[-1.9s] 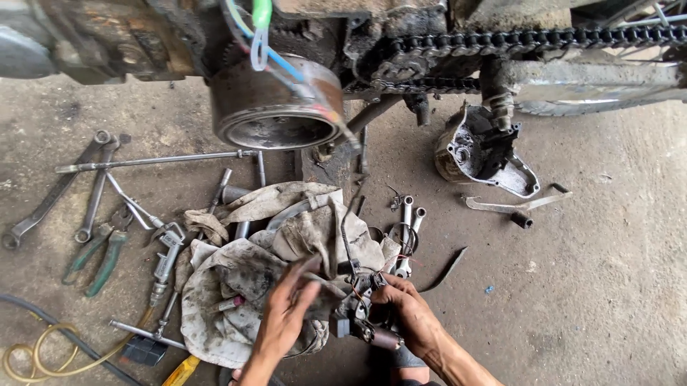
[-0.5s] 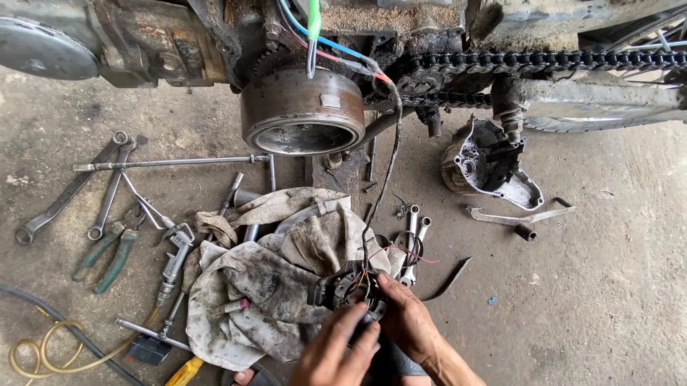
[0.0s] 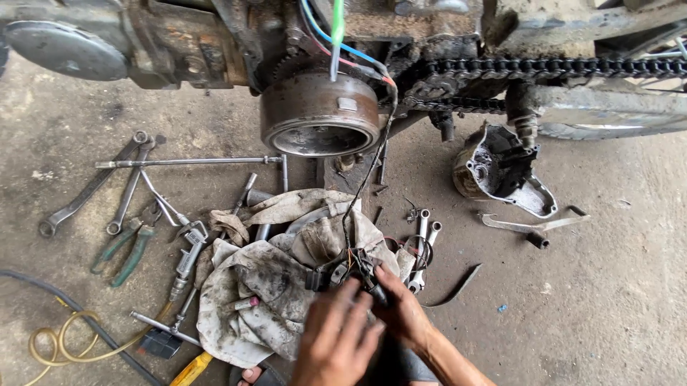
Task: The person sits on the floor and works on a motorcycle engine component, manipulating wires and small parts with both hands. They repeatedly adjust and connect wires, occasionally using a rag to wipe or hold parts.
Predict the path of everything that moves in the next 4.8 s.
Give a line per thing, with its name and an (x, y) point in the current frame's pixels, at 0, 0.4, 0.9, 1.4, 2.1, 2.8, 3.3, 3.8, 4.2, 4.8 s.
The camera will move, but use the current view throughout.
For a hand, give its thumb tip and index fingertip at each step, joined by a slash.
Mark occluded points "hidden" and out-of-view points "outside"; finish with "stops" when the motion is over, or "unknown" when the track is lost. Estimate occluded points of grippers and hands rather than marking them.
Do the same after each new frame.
stator coil assembly with wires: (352, 274) (333, 240) (340, 244) (344, 227) (331, 232) stops
dirty grey rag: (281, 281) (281, 281) (281, 281) (281, 281) (282, 277) (266, 285) (316, 291) (300, 294) stops
short black wire with ring terminal: (411, 212) (411, 212) (411, 212) (411, 212) (411, 212) (411, 212) (411, 212) (415, 216) (354, 269) hidden
left hand: (377, 317)/(362, 290) (312, 243)/(310, 225) (323, 238)/(319, 224) (323, 221)/(316, 206) (313, 321)/(307, 292) (255, 269)/(241, 239) (310, 307)/(313, 286) (302, 304)/(294, 281) (354, 290)/(357, 276) (313, 216)/(311, 206)
right hand: (379, 268)/(365, 269) (353, 229)/(349, 222) (350, 232)/(351, 232) (353, 202)/(359, 208) (339, 306)/(329, 293) (342, 319)/(326, 301) (413, 236)/(422, 234) (414, 229)/(411, 218) (356, 271)/(355, 263) (332, 199)/(335, 193)

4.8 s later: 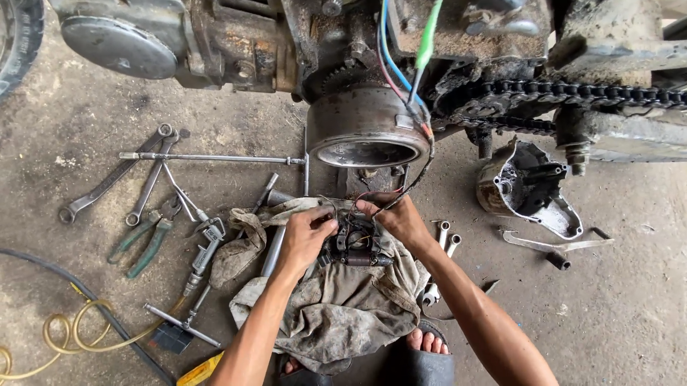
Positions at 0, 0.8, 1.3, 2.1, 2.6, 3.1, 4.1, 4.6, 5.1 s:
left hand: (333, 223)/(331, 212) (332, 223)/(334, 214) (337, 221)/(342, 215) (342, 223)/(347, 218) (337, 224)/(341, 220) (341, 223)/(345, 219) (339, 228)/(329, 211) (345, 225)/(344, 218) (333, 224)/(333, 222)
right hand: (356, 208)/(358, 202) (348, 212)/(346, 205) (353, 213)/(354, 207) (354, 211)/(355, 207) (351, 212)/(351, 205) (357, 214)/(356, 205) (337, 216)/(336, 208) (339, 221)/(346, 213) (359, 216)/(358, 209)

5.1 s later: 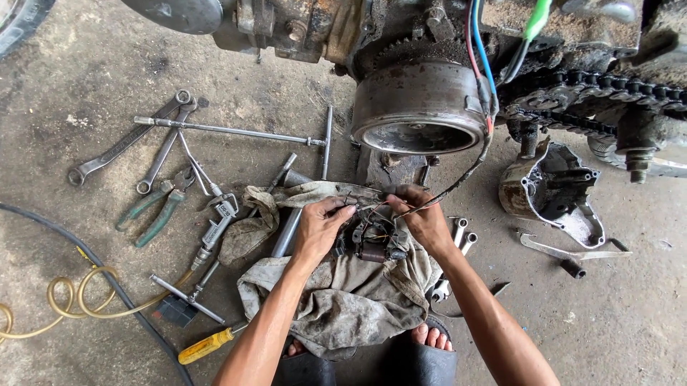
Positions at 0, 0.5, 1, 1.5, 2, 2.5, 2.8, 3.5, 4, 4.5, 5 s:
stator coil assembly with wires: (371, 238) (374, 241) (372, 239) (372, 238) (372, 239) (371, 241) (372, 241) (369, 253) (368, 249) (383, 220) (386, 212)
short black wire with ring terminal: (350, 204) hidden hidden hidden hidden hidden (357, 210) (341, 217) (344, 225) (347, 223) (352, 251)
left hand: (351, 210)/(351, 209) (355, 222)/(354, 219) (356, 214)/(354, 209) (354, 210)/(356, 210) (359, 211)/(360, 209) (357, 219)/(360, 210) (360, 218)/(360, 211) (336, 221)/(339, 218) (339, 226)/(340, 228) (337, 225)/(340, 224) (350, 255)/(355, 258)
right hand: (382, 204)/(380, 197) (387, 227)/(384, 213) (373, 213)/(371, 206) (374, 211)/(371, 209) (372, 210)/(372, 207) (372, 212)/(372, 208) (371, 213)/(372, 210) (407, 227)/(407, 217) (389, 246)/(388, 242) (399, 197)/(398, 205) (412, 254)/(410, 246)

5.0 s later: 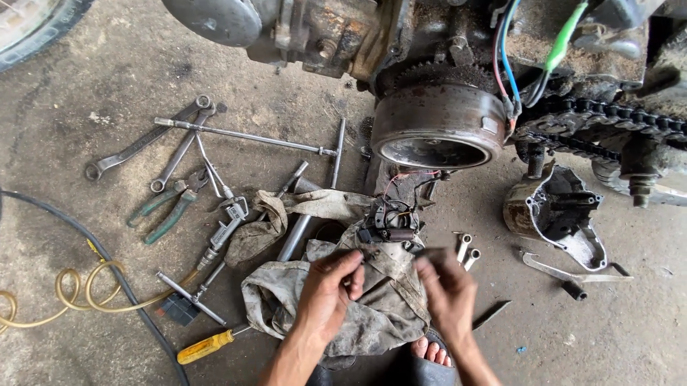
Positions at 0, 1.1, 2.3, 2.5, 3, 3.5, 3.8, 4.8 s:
dirty grey rag: (354, 302) (354, 302) (354, 302) (354, 302) (354, 302) (354, 302) (354, 302) (334, 287)
short black wire with ring terminal: (360, 257) (381, 301) (388, 303) (386, 305) (400, 319) (401, 327) (424, 306) (367, 305)
left hand: (358, 260)/(362, 264) (375, 302)/(381, 296) (379, 313)/(382, 310) (377, 314)/(375, 310) (382, 329)/(386, 306) (399, 326)/(402, 316) (383, 323)/(382, 317) (353, 303)/(355, 307)
right hand: (418, 263)/(416, 256) (394, 311)/(385, 305) (395, 313)/(392, 304) (394, 318)/(395, 300) (414, 329)/(420, 320) (409, 331)/(407, 321) (431, 316)/(435, 310) (374, 308)/(375, 297)

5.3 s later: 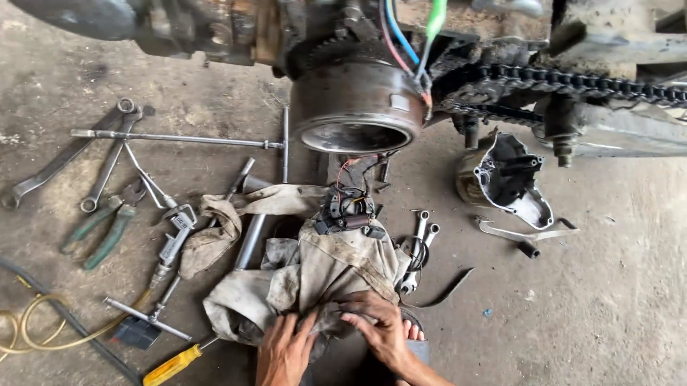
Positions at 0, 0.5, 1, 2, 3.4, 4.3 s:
dirty grey rag: (317, 279) (334, 283) (392, 273) (358, 290) stops
small lighter with pink end: hidden hidden hidden (364, 350) (357, 274) (355, 272)
short black wire with ring terminal: hidden hidden hidden (407, 256) (378, 267) (377, 269)
left hand: (319, 337)/(316, 308) (366, 366)/(369, 330) (275, 340)/(274, 338) (368, 346)/(369, 346) (349, 258)/(342, 285) (346, 253)/(338, 284)
right hand: (344, 316)/(340, 310) (390, 290)/(386, 287) (470, 311)/(463, 306) (418, 255)/(413, 269) (388, 272)/(388, 278) (390, 272)/(388, 278)

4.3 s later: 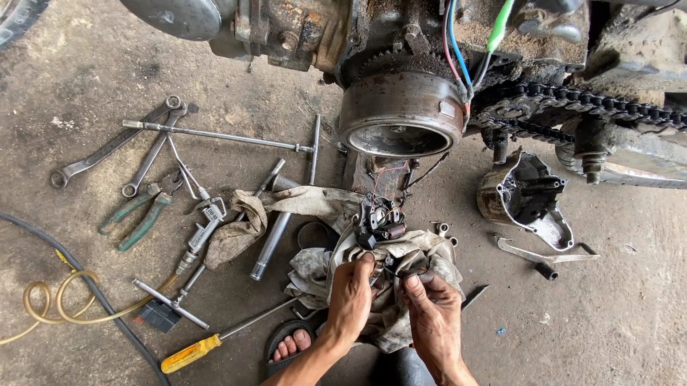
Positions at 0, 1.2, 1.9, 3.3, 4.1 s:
small lighter with pink end: (376, 276) (381, 278) (376, 279) (342, 291) (344, 290)
short black wire with ring terminal: (397, 274) (399, 274) (398, 274) (373, 285) (392, 285)
left hand: (368, 257)/(358, 286) (371, 263)/(363, 290) (367, 259)/(364, 289) (351, 270)/(349, 263) (375, 296)/(372, 286)
right hand: (410, 279)/(408, 285) (408, 280)/(408, 286) (408, 280)/(409, 287) (394, 300)/(393, 303) (408, 286)/(399, 283)

